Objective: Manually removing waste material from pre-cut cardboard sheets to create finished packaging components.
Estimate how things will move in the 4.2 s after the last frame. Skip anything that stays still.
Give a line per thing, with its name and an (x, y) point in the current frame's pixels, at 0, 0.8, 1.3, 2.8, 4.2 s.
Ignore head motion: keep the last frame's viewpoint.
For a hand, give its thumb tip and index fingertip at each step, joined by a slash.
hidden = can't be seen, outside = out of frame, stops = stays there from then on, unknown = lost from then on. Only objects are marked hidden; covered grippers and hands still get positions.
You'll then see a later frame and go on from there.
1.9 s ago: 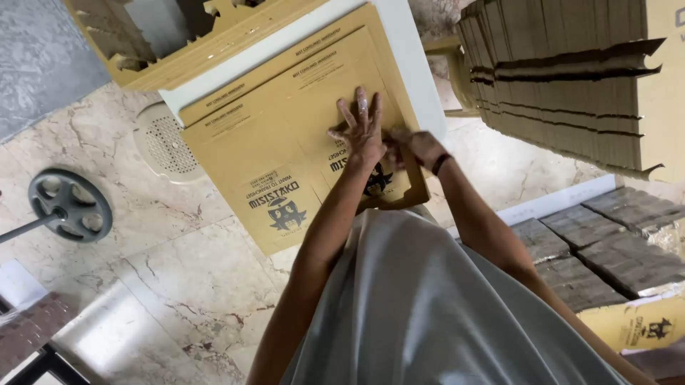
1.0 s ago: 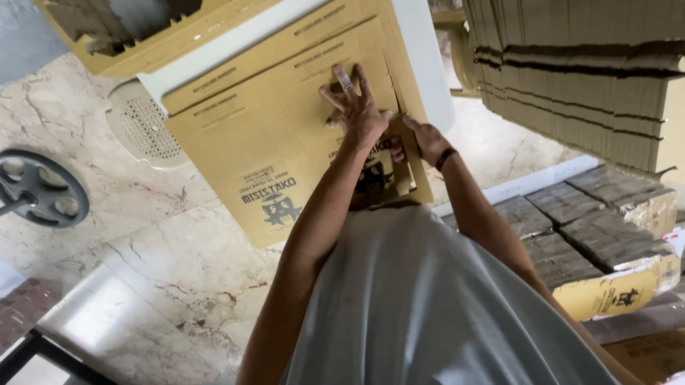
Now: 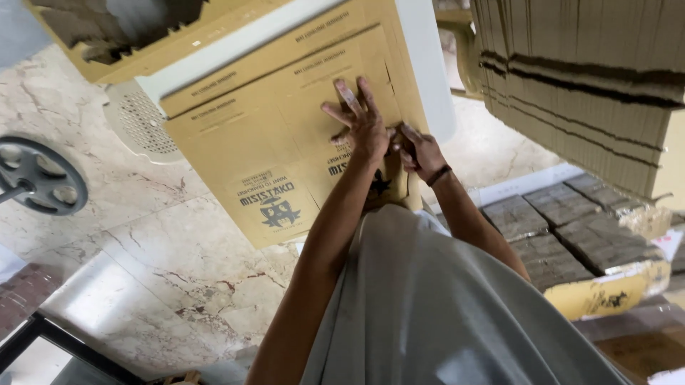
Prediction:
printed die-cut cardboard sheets: (296, 139) (287, 136) (294, 141) (290, 152) (287, 153)
left hand: (389, 131)/(358, 82) (365, 115)/(354, 78) (379, 108)/(381, 94) (369, 50)/(363, 44) (357, 46)/(354, 36)
right hand: (404, 122)/(396, 144) (406, 114)/(401, 143) (393, 100)/(407, 117) (374, 55)/(373, 77) (367, 50)/(362, 52)

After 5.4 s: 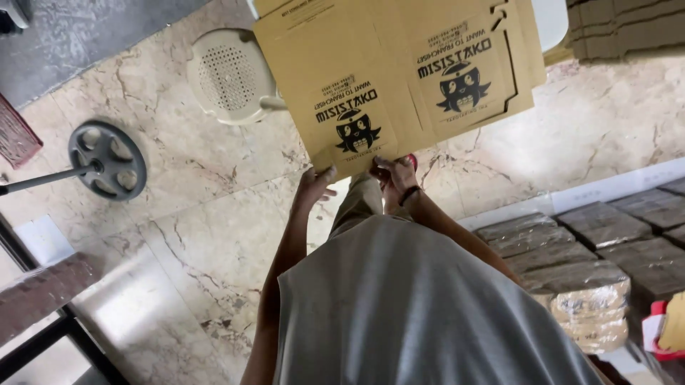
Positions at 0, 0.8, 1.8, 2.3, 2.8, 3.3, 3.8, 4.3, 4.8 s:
printed die-cut cardboard sheets: (394, 64) (379, 59) (389, 70) (389, 70) (389, 70) (371, 79) (363, 62) (383, 50) (384, 37)
left hand: (337, 165)/(327, 169) (375, 137)/(377, 88) (329, 157)/(330, 129) (287, 158)/(282, 133) (354, 136)/(349, 88) (327, 143)/(331, 89) (317, 121)/(355, 89) (309, 125)/(314, 136) (313, 108)/(320, 120)
right hand: (373, 156)/(378, 156) (369, 151)/(373, 158) (437, 183)/(442, 180) (450, 200)/(450, 199) (432, 200)/(436, 199) (332, 172)/(331, 175) (319, 149)/(303, 163) (330, 181)/(330, 191) (314, 123)/(338, 123)

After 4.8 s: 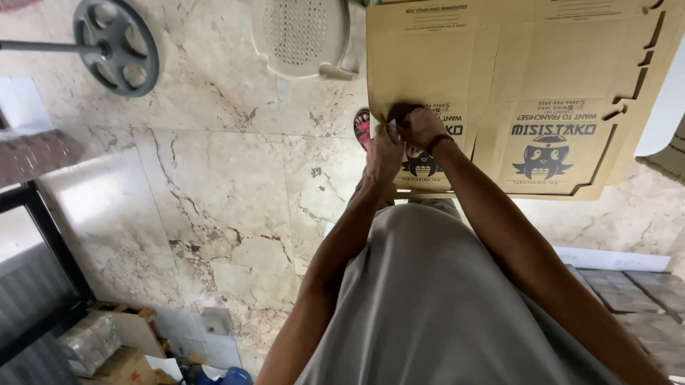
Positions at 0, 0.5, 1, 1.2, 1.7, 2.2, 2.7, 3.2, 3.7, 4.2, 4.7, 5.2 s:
printed die-cut cardboard sheets: (503, 94) (504, 98) (489, 92) (489, 93) (491, 88) (490, 81) (491, 88) (498, 95) (493, 102) (488, 111) (496, 94) (507, 87)
left hand: (398, 126)/(395, 137) (388, 119)/(396, 136) (394, 113)/(395, 136) (389, 109)/(393, 127) (380, 109)/(386, 131) (382, 92)/(390, 109) (407, 101)/(403, 98) (388, 112)/(394, 120) (408, 174)/(417, 194) (382, 185)/(382, 190) (480, 104)/(465, 56) (473, 112)/(462, 50)
right hand: (388, 136)/(410, 145) (381, 126)/(418, 132) (364, 104)/(397, 119) (371, 98)/(397, 116) (382, 105)/(402, 130) (372, 100)/(394, 112) (371, 93)/(392, 83) (386, 95)/(396, 110) (496, 144)/(510, 146) (488, 152)/(500, 169) (485, 150)/(474, 154) (487, 136)/(477, 150)

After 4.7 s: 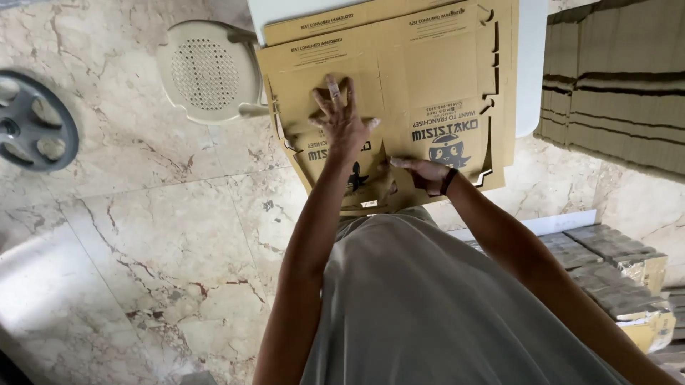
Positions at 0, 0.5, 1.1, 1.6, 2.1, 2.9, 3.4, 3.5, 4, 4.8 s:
left hand: (375, 120)/(350, 81) (375, 126)/(348, 75) (373, 126)/(347, 75) (364, 126)/(349, 75) (373, 125)/(347, 83) (355, 123)/(349, 77) (376, 180)/(370, 173) (362, 213)/(360, 204) (349, 220)/(353, 207) (410, 111)/(407, 130)
right hand: (391, 159)/(387, 162) (386, 147)/(381, 161) (382, 142)/(377, 162) (379, 140)/(378, 164) (378, 139)/(379, 165) (393, 144)/(387, 162) (387, 152)/(388, 160) (387, 151)/(386, 159) (395, 186)/(407, 188) (399, 115)/(415, 127)

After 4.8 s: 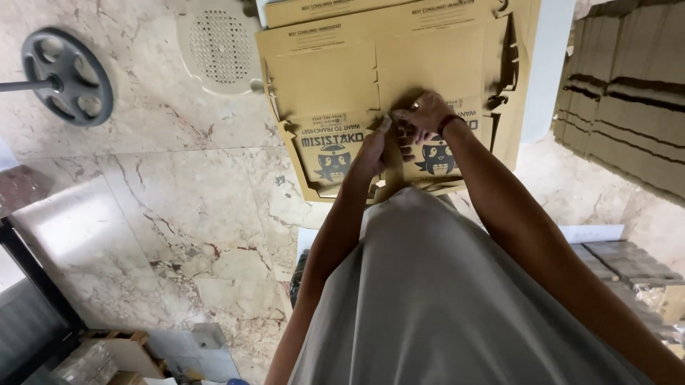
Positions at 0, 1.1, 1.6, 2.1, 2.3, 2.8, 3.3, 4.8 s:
printed die-cut cardboard sheets: (385, 105) (379, 102) (378, 100) (377, 102) (378, 96) (376, 95) (375, 99) (367, 114)
left hand: (399, 109)/(400, 127) (386, 114)/(398, 135) (386, 111)/(393, 125) (377, 113)/(382, 121) (380, 105)/(390, 119) (382, 105)/(392, 145) (403, 146)/(393, 149) (383, 212)/(370, 189)
right hand: (391, 112)/(408, 125) (381, 104)/(405, 125) (370, 107)/(396, 112) (385, 125)/(395, 130) (381, 111)/(385, 117) (378, 95)/(385, 97) (446, 125)/(447, 120) (502, 154)/(524, 135)

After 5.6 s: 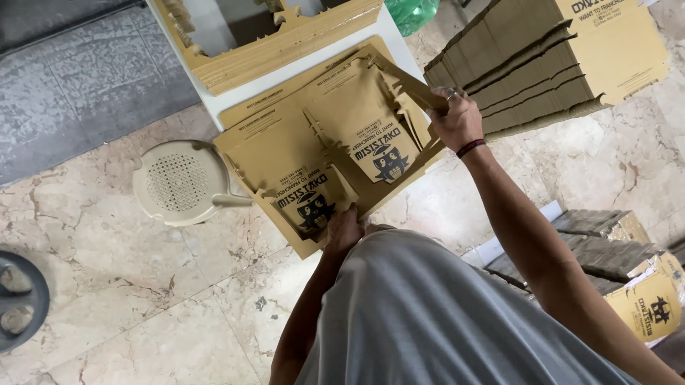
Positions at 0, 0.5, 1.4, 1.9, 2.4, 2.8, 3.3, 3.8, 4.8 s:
printed die-cut cardboard sheets: (326, 150) (324, 151) (337, 139) (355, 129) (360, 125) (359, 124) (346, 130) (349, 131) (358, 122)
left hand: (362, 219)/(357, 214) (364, 225)/(357, 216) (408, 171)/(395, 159) (436, 127)/(413, 133) (436, 117)/(424, 129) (434, 114)/(422, 129) (411, 112)/(402, 130) (393, 122)/(388, 140) (427, 107)/(419, 127)
right hand: (431, 113)/(435, 93) (438, 133)/(440, 117) (423, 160)/(433, 149) (433, 149)/(431, 142) (394, 104)/(395, 109) (395, 99)/(397, 108) (387, 107)/(384, 111) (405, 99)/(402, 103) (407, 110)/(405, 106)

